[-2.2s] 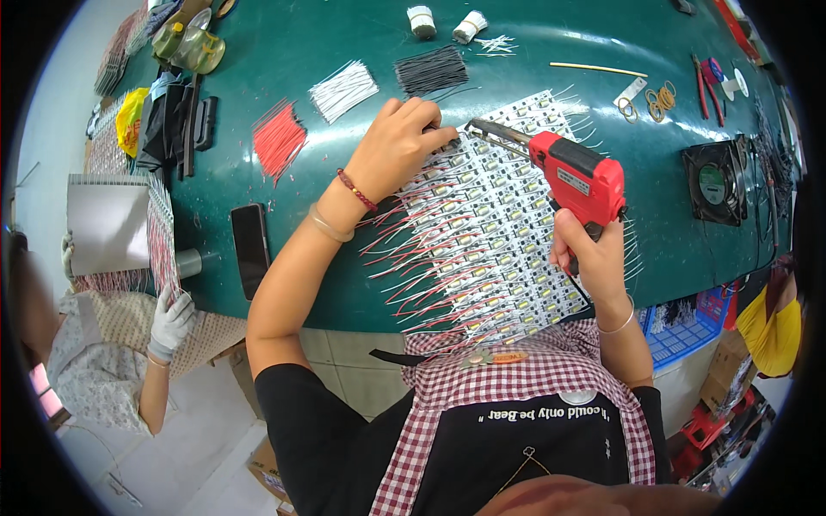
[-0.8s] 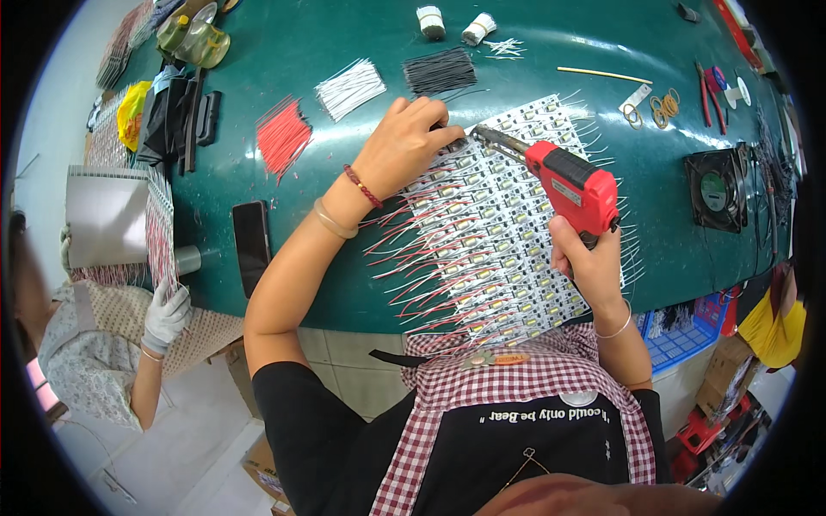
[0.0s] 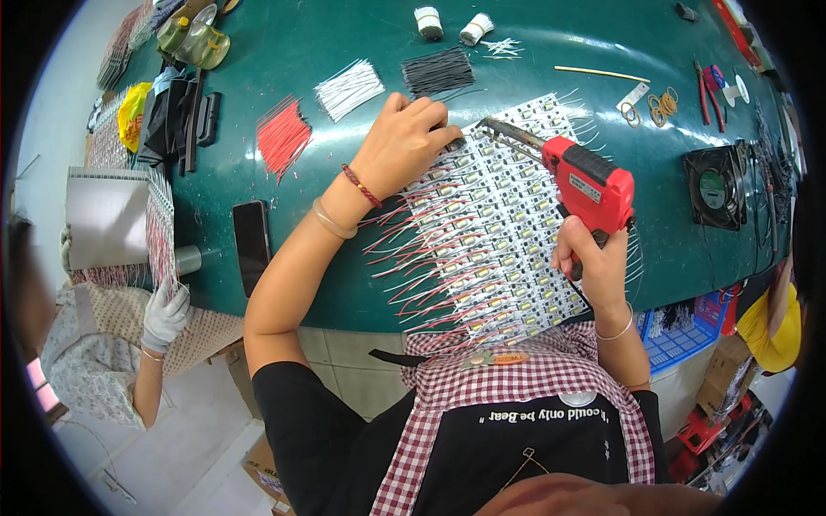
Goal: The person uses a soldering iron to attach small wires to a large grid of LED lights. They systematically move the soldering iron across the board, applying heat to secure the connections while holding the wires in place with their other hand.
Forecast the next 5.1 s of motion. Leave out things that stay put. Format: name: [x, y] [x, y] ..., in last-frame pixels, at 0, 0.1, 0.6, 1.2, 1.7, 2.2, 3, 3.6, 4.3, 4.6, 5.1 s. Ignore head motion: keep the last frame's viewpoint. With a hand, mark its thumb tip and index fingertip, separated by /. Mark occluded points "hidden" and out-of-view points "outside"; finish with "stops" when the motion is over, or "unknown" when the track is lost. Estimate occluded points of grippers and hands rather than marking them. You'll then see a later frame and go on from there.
red soldering gun: [586, 179] [593, 180] [598, 198] [580, 202] [583, 201] [607, 197] [594, 196] [618, 206] [589, 224] [597, 223] [606, 228]
small bunch of black wires: [457, 143] [454, 143] [470, 157] [468, 160] [468, 158] [469, 158] [469, 159] [464, 140] [480, 177] stops
left hand: [439, 141]/[457, 136] [437, 141]/[455, 136] [448, 162]/[467, 153] [445, 168]/[467, 153] [447, 163]/[468, 151] [448, 162]/[467, 153] [451, 162]/[468, 154] [442, 154]/[457, 141] [456, 182]/[477, 170] [460, 182]/[475, 169] [465, 182]/[479, 168]
right hand: [566, 216]/[561, 226] [573, 217]/[568, 228] [581, 232]/[577, 245] [566, 232]/[562, 242] [560, 239]/[562, 239] [588, 235]/[580, 227] [572, 235]/[570, 234] [599, 238]/[591, 257] [575, 253]/[571, 268] [569, 263]/[571, 258] [585, 261]/[576, 261]

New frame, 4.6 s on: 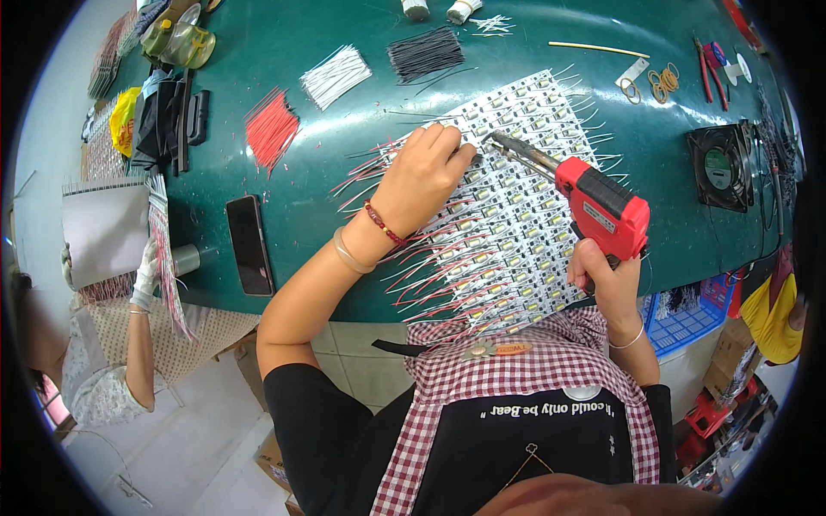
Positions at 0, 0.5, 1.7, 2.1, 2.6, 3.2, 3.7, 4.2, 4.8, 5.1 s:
red soldering gun: [600, 203] [611, 207] [708, 178] [755, 177] hidden hidden hidden hidden [776, 275] [759, 265]
LED panel covered in red and white wires: [160, 241] [160, 241] [160, 241] [160, 241] [160, 241] [160, 241] [160, 241] [160, 241] [162, 246] [134, 263]
small bunch of black wires: [474, 157] [475, 158] [351, 200] [353, 235] [355, 229] [363, 236] [354, 243] hidden hidden hidden
left hand: [454, 164]/[470, 150] [460, 164]/[474, 149] [350, 218]/[355, 207] [346, 242]/[349, 233] [353, 237]/[354, 229] [362, 243]/[359, 234] [354, 248]/[347, 240] [272, 267]/[277, 271] [168, 271]/[169, 267] [149, 262]/[147, 258]
right hand: [572, 246]/[575, 240] [589, 243]/[580, 243] [706, 195]/[683, 170] [758, 211]/[735, 190] unknown

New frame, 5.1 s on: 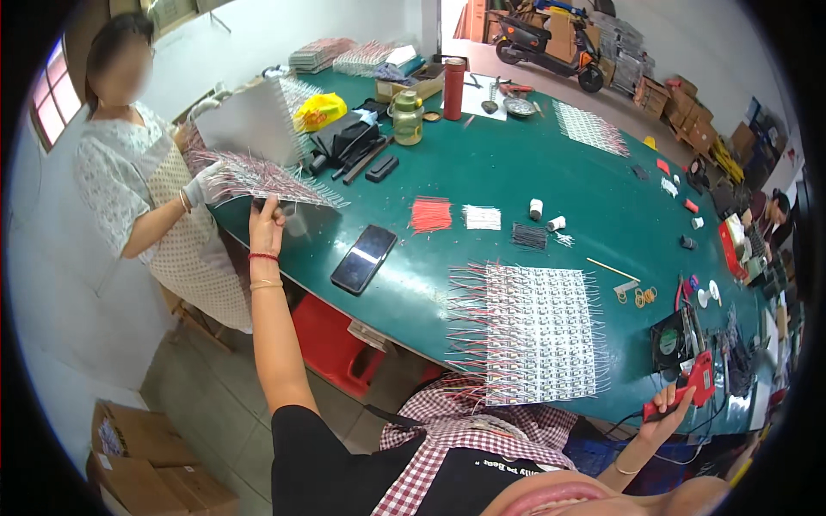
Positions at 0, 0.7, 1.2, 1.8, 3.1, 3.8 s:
red soldering gun: [697, 381] [698, 379] [698, 382] [693, 401] [641, 300] [635, 298]
LED panel covered in red and white wires: [265, 181] [271, 163] [384, 160] [547, 342] [543, 350] [539, 352]
left hand: [272, 194]/[268, 192] [265, 160]/[266, 166] [300, 204]/[308, 183] [508, 386]/[508, 365] [513, 294]/[520, 291] [513, 297]/[520, 295]
right hand: [694, 388]/[689, 370] [692, 386]/[688, 370] [690, 393]/[685, 370] [686, 416]/[678, 392] [638, 315]/[619, 308] [631, 312]/[612, 306]

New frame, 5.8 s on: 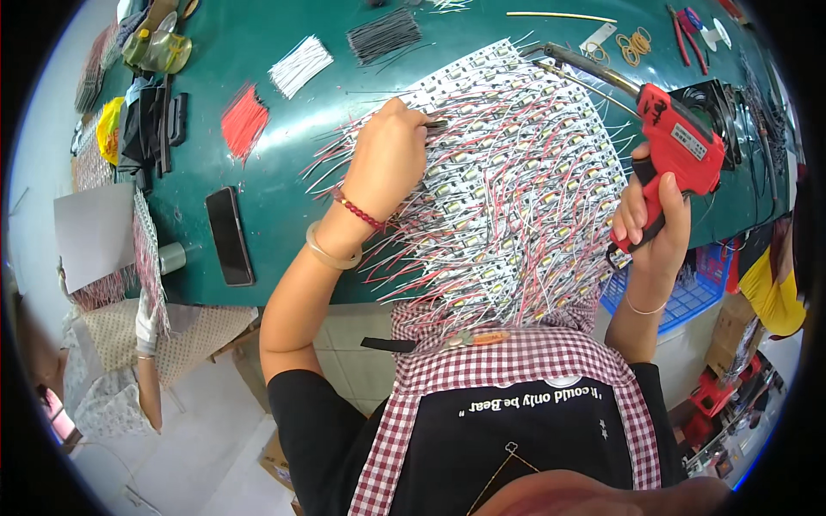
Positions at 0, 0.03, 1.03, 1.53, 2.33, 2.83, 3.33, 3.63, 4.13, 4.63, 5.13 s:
red soldering gun: [676, 141] [678, 142] [668, 153] [607, 164] [567, 166] [582, 164] [633, 142] [661, 150] [672, 154] [684, 158] [696, 156]
small bunch of black wires: [435, 125] [433, 123] [396, 144] [427, 145] [429, 144] [428, 144] [395, 51] [408, 45] hidden hidden hidden
small bunch of red wires: hidden hidden hidden hidden hidden hidden hidden hidden [269, 119] [277, 122] [276, 149]
left hand: [421, 129]/[424, 121] [420, 128]/[421, 120] [374, 153]/[386, 138] [405, 155]/[419, 139] [410, 155]/[424, 134] [413, 155]/[417, 141] [386, 57]/[388, 51] [404, 52]/[398, 47] [265, 131]/[259, 129] [268, 129]/[266, 119] [254, 140]/[262, 133]
right hand: [672, 170]/[638, 149] [673, 171]/[639, 150] [665, 191]/[630, 157] [595, 205]/[577, 184] [549, 216]/[551, 200] [567, 206]/[556, 188] [620, 179]/[596, 153] [648, 186]/[625, 160] [660, 185]/[634, 159] [669, 193]/[644, 163] [682, 187]/[657, 156]

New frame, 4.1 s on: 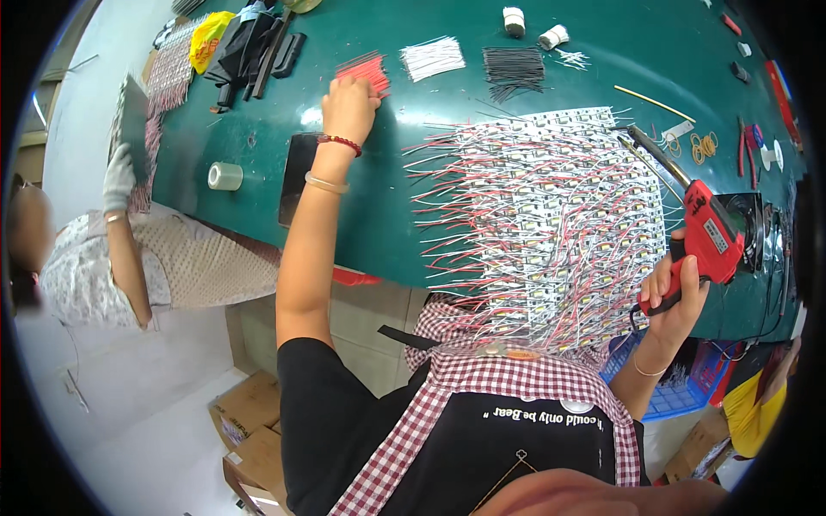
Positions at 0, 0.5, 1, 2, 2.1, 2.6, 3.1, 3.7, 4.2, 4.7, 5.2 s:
red soldering gun: [709, 233] [717, 238] [726, 239] [643, 211] [638, 211] [630, 219] [623, 221] [620, 224] [634, 223] [689, 233] [689, 235]
small bunch of red wires: [379, 93] [386, 99] [381, 120] [521, 160] [524, 163] [526, 166] [527, 167] [528, 165] [527, 165] [546, 195] [536, 205]
left hand: [372, 102]/[368, 98] [376, 101]/[378, 91] [365, 104]/[373, 100] [503, 161]/[517, 153] [503, 166]/[520, 157] [506, 168]/[525, 158] [505, 165]/[523, 158] [507, 165]/[524, 160] [506, 162]/[523, 159] [517, 189]/[543, 185] [513, 201]/[530, 197]
right hand: [694, 256]/[678, 232] [699, 262]/[685, 236] [710, 260]/[697, 233] [627, 243]/[614, 227] [620, 243]/[610, 234] [607, 252]/[607, 249] [601, 251]/[602, 245] [596, 256]/[599, 251] [609, 255]/[608, 261] [672, 257]/[656, 236] [670, 261]/[658, 238]

